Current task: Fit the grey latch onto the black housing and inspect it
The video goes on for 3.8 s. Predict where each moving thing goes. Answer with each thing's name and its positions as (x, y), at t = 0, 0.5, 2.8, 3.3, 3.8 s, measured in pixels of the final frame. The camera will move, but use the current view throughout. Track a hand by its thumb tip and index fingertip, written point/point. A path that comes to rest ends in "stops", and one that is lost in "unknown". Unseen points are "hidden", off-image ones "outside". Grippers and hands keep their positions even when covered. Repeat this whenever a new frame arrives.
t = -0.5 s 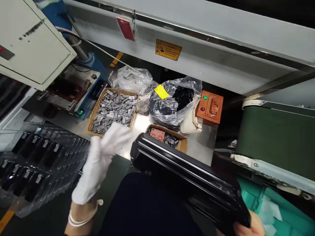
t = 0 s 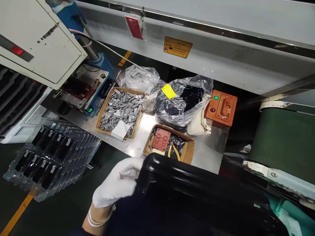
long glossy black housing: (204, 197) (196, 196) (201, 196) (156, 220) (187, 205)
left hand: (140, 192)/(148, 175) outside/(157, 223) unknown

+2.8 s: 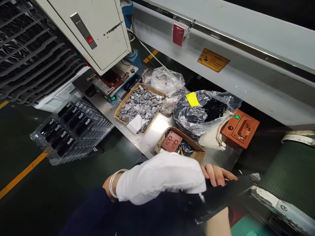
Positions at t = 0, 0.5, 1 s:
long glossy black housing: (209, 200) (210, 193) (210, 199)

